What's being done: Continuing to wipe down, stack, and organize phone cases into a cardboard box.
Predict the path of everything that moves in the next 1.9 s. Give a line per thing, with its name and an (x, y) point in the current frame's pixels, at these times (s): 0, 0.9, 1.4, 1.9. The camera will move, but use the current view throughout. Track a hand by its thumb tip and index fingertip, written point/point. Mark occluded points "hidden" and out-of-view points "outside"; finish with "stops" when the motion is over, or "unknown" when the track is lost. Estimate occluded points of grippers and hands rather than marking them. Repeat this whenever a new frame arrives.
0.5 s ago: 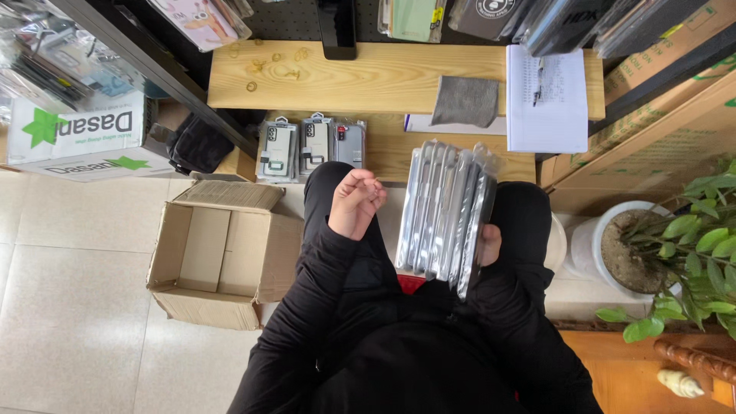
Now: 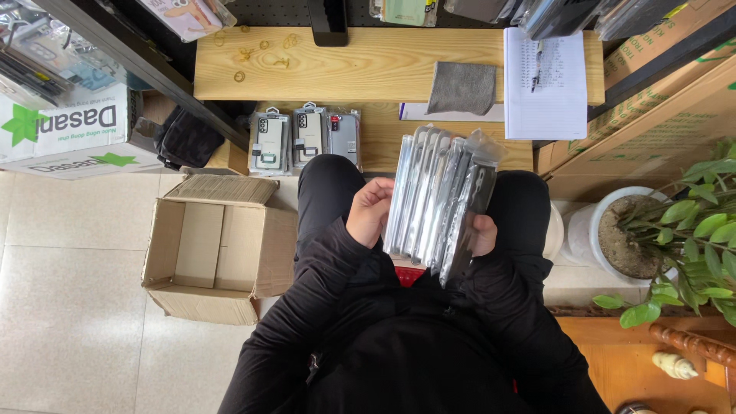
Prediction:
stack of packaged phone cases: (439, 204) (417, 242) (432, 274) (383, 299)
left hand: (399, 205)/(399, 192) (384, 217)/(394, 214) (398, 241)/(407, 241) (351, 249)/(360, 245)
right hand: (481, 217)/(444, 200) (413, 294)/(427, 237) (428, 328)/(432, 292) (396, 363)/(392, 261)

